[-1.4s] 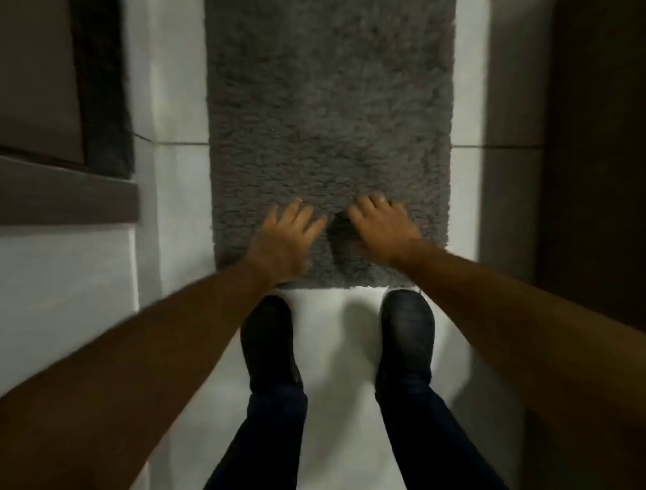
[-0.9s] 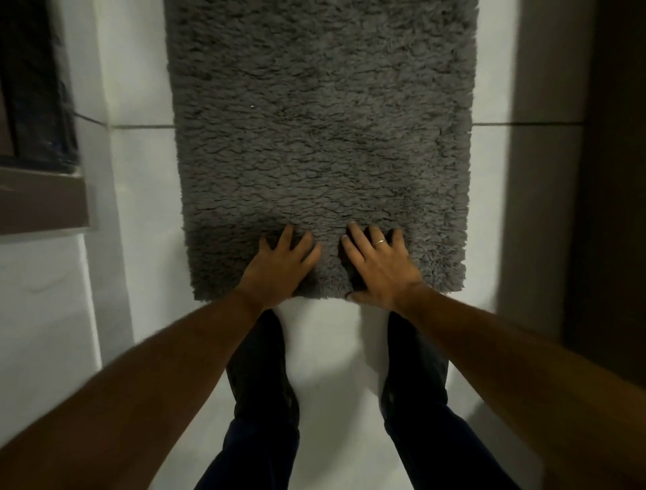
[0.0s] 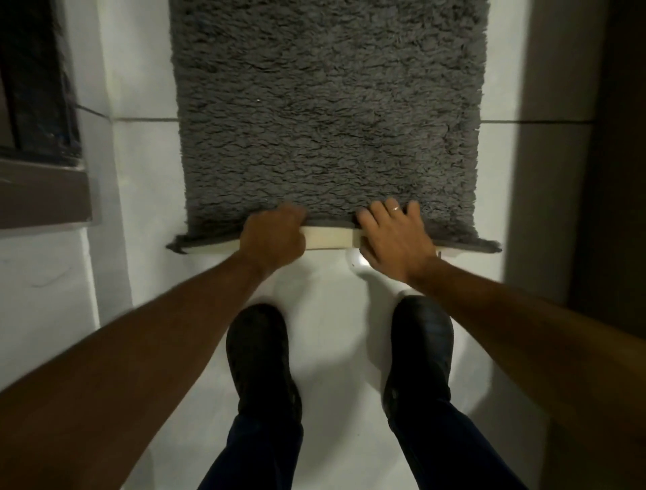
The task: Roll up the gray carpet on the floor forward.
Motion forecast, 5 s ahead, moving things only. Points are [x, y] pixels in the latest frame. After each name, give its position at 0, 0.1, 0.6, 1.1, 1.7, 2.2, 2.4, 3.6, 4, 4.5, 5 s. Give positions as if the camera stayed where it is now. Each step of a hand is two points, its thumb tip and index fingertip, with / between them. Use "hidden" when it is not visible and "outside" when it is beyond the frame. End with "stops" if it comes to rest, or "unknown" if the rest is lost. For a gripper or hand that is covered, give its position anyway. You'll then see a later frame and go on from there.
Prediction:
gray shaggy carpet: [329, 131] [331, 125] [330, 117] [331, 92] [335, 102] [335, 98] [335, 91] [341, 132] [338, 179] [336, 154] [337, 163]
left hand: [295, 231]/[298, 225] [287, 221]/[293, 206] [286, 228]/[291, 198] [297, 187]/[282, 150] [284, 247]/[288, 220] [305, 250]/[285, 199] [292, 230]/[285, 171] [302, 212]/[293, 173] [302, 210]/[290, 169] [330, 198]/[308, 120] [314, 208]/[309, 143]
right hand: [366, 243]/[368, 220] [373, 230]/[368, 201] [374, 231]/[373, 195] [374, 168]/[393, 132] [381, 252]/[383, 219] [387, 202]/[398, 176] [381, 234]/[388, 170] [377, 219]/[388, 167] [386, 213]/[392, 187] [321, 136]/[338, 102] [304, 187]/[312, 138]

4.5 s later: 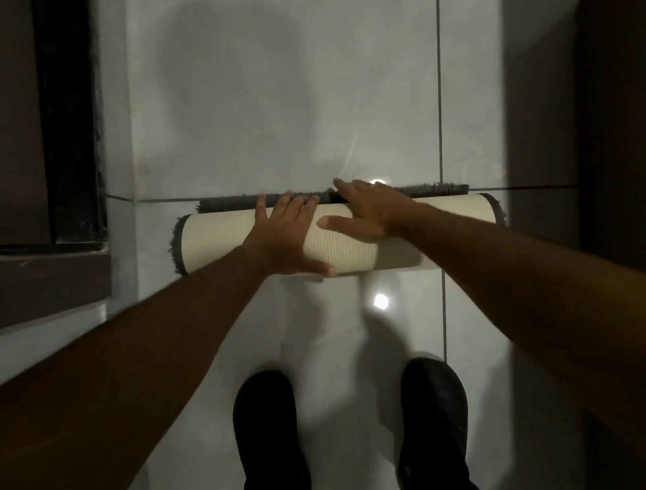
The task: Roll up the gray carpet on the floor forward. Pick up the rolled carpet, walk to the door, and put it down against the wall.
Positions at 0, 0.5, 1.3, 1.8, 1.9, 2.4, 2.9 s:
left hand: [332, 271]/[310, 198] [318, 279]/[312, 219] unknown
right hand: [322, 216]/[337, 181] [308, 263]/[315, 211] unknown

